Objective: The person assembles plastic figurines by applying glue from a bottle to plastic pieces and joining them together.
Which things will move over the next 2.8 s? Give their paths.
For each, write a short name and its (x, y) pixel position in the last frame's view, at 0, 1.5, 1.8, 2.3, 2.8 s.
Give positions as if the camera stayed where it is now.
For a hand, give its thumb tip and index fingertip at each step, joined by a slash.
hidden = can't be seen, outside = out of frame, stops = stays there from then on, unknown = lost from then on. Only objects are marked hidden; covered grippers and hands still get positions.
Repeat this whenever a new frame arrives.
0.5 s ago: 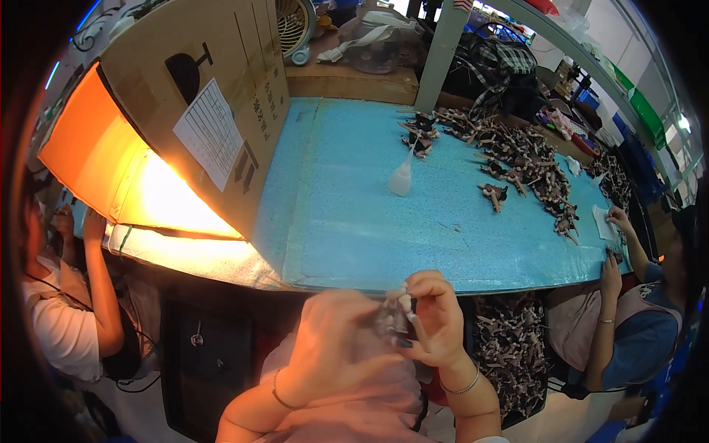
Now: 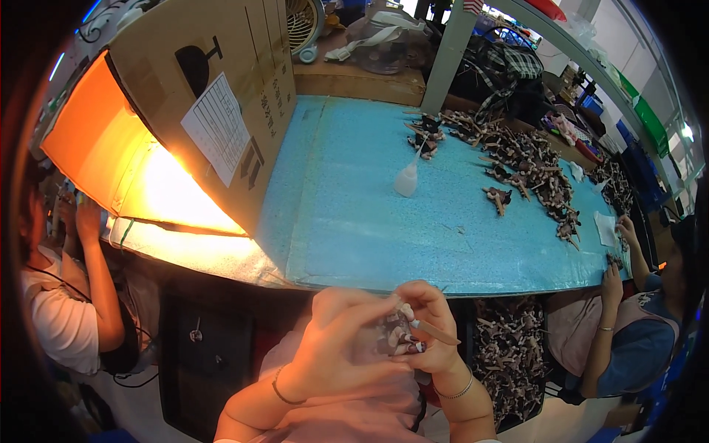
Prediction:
black and beige plastic figurine: (403, 329) (399, 353) (395, 363) (389, 368) (382, 372)
left hand: (401, 366)/(392, 307) (398, 362)/(407, 325) (396, 365)/(404, 337) (387, 366)/(395, 343) (385, 375)/(386, 351)
right hand: (390, 361)/(401, 294) (399, 370)/(420, 335) (399, 379)/(411, 348) (395, 383)/(405, 345) (391, 382)/(405, 347)

